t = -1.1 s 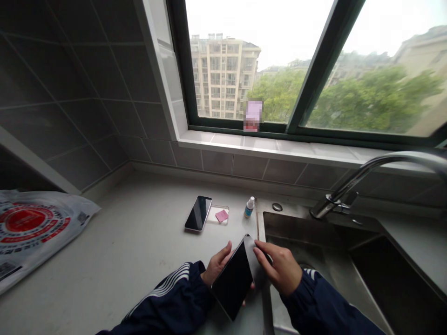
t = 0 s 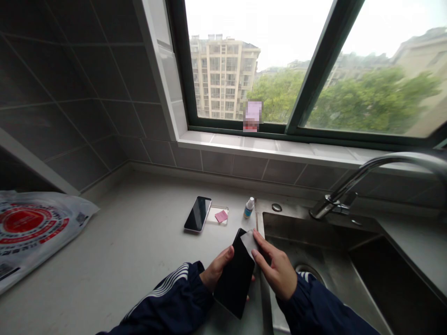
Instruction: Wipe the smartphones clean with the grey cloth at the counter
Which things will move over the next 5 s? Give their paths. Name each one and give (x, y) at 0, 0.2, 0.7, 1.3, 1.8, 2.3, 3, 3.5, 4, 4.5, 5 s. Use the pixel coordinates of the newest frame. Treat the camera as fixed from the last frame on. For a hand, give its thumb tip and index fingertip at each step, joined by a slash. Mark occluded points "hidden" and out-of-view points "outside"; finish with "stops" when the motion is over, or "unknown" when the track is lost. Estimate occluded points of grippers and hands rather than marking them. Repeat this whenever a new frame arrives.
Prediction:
white smartphone: (235, 274) (235, 270) (235, 270) (236, 270) (236, 271) (234, 271) (228, 251) stops
grey cloth: (250, 245) (249, 246) (234, 271) (229, 277) (228, 280) (227, 280) (228, 271) stops
right hand: (254, 251)/(252, 231) (253, 254)/(250, 233) (221, 330)/(218, 277) (222, 314)/(212, 291) (221, 307)/(209, 285) (219, 320)/(207, 292) (230, 301)/(218, 283) (228, 296)/(217, 280) (234, 282)/(226, 270) (229, 294)/(220, 277) (229, 290)/(222, 277)

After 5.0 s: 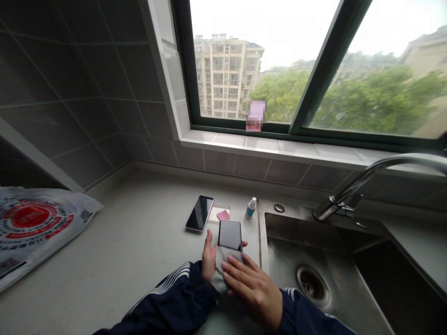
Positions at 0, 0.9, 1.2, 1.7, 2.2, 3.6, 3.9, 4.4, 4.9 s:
white smartphone: (230, 249) (227, 247) (232, 248) (231, 246) (231, 231) (230, 265) (229, 259) (232, 273) (231, 280)
grey cloth: (228, 269) (228, 264) (229, 265) (232, 261) (246, 268) (236, 250) (230, 266) (238, 243) (240, 247)
left hand: (212, 229)/(245, 244) (210, 227)/(242, 239) (216, 230)/(246, 245) (215, 230)/(242, 239) (225, 231)/(227, 221) (217, 226)/(245, 233) (214, 225)/(244, 236) (220, 232)/(247, 236) (222, 232)/(253, 243)
right hand: (231, 291)/(223, 277) (232, 283)/(224, 273) (224, 287)/(217, 268) (231, 284)/(224, 257) (248, 261)/(243, 240) (230, 284)/(225, 252) (227, 299)/(219, 268) (232, 279)/(226, 248) (230, 284)/(225, 252)

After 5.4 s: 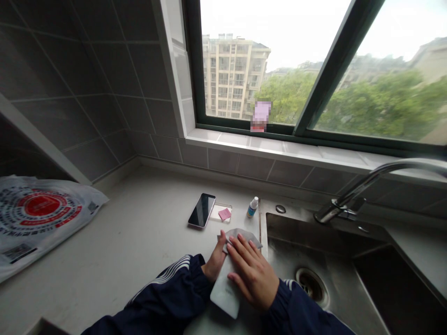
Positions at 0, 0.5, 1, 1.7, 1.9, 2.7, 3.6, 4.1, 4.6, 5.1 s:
white smartphone: (232, 276) (232, 276) (232, 273) (233, 276) (232, 276) (232, 279) (232, 282) (231, 276) (230, 254) (226, 250)
grey cloth: (241, 242) (244, 240) (240, 241) (242, 239) (241, 242) (242, 239) (238, 237) (241, 247) (229, 265) (231, 268)
left hand: (226, 230)/(254, 238) (225, 229)/(252, 236) (223, 227)/(251, 234) (226, 229)/(251, 234) (226, 229)/(251, 235) (228, 231)/(253, 239) (231, 234)/(257, 245) (224, 230)/(252, 247) (211, 222)/(245, 243) (210, 222)/(241, 235)
right hand: (233, 272)/(228, 246) (238, 263)/(236, 238) (233, 273)/(233, 243) (237, 262)/(235, 237) (232, 270)/(231, 242) (238, 263)/(234, 237) (241, 260)/(237, 237) (230, 281)/(223, 254) (221, 308)/(212, 277) (238, 322)/(221, 282)

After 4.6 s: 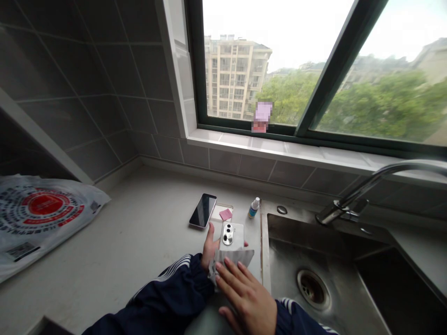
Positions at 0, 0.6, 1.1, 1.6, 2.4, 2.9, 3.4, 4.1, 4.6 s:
white smartphone: (231, 255) (227, 250) (230, 259) (232, 268) (230, 260) (230, 260) (230, 261) (230, 260) (228, 253)
grey cloth: (230, 265) (232, 269) (237, 244) (243, 237) (234, 249) (234, 249) (235, 249) (235, 261) (225, 277)
left hand: (212, 222)/(246, 243) (211, 222)/(242, 236) (219, 223)/(249, 234) (223, 226)/(251, 233) (220, 224)/(253, 240) (219, 223)/(251, 238) (219, 224)/(251, 240) (218, 223)/(252, 240) (213, 223)/(243, 239)
right hand: (222, 309)/(213, 278) (239, 323)/(222, 283) (234, 289)/(232, 252) (236, 274)/(238, 242) (232, 294)/(227, 257) (232, 294)/(228, 257) (232, 295)/(228, 257) (225, 307)/(223, 269) (218, 330)/(215, 298)

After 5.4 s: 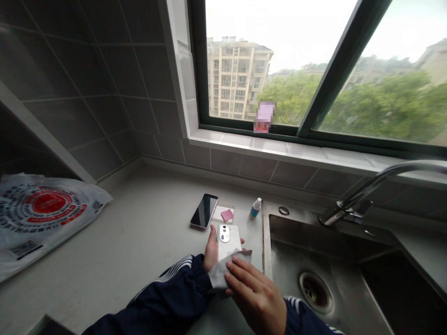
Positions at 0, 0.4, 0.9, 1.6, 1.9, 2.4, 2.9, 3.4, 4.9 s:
white smartphone: (230, 253) (234, 256) (229, 253) (238, 277) (238, 283) (235, 266) (234, 265) (237, 287) (237, 285)
grey cloth: (228, 268) (227, 275) (232, 271) (235, 258) (237, 252) (229, 272) (230, 272) (238, 255) (239, 257)
left hand: (214, 225)/(243, 242) (216, 229)/(243, 246) (215, 225)/(244, 239) (224, 230)/(254, 240) (227, 237)/(253, 239) (219, 229)/(254, 249) (219, 227)/(254, 241) (231, 239)/(255, 239) (230, 236)/(257, 244)
right hand: (229, 290)/(225, 277) (222, 303)/(219, 283) (238, 293)/(230, 277) (237, 281)/(232, 251) (240, 271)/(238, 243) (225, 306)/(221, 268) (232, 299)/(227, 267) (238, 276)/(237, 245) (235, 280)/(233, 251)

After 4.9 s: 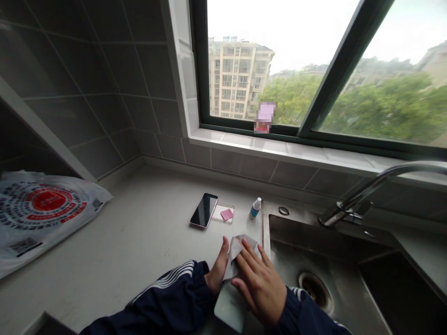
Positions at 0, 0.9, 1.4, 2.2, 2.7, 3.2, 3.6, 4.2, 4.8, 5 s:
white smartphone: (236, 284) (231, 266) (231, 259) stops
grey cloth: (239, 256) (234, 264) (223, 284) (229, 274) (227, 278) (227, 283) (224, 277) stops
left hand: (229, 235)/(256, 244) (219, 226)/(248, 232) (216, 224)/(251, 243) (221, 225)/(252, 240) (220, 225)/(252, 243) (220, 226)/(250, 244) (218, 225)/(246, 243) (218, 226)/(250, 241) (219, 226)/(250, 243) (220, 226)/(251, 245)
right hand: (234, 279)/(233, 250) (231, 288)/(230, 257) (214, 326)/(216, 281) (230, 299)/(226, 264) (227, 305)/(224, 270) (225, 311)/(224, 271) (235, 297)/(223, 271) (224, 308)/(221, 270) (222, 329)/(221, 270) (220, 321)/(221, 270)

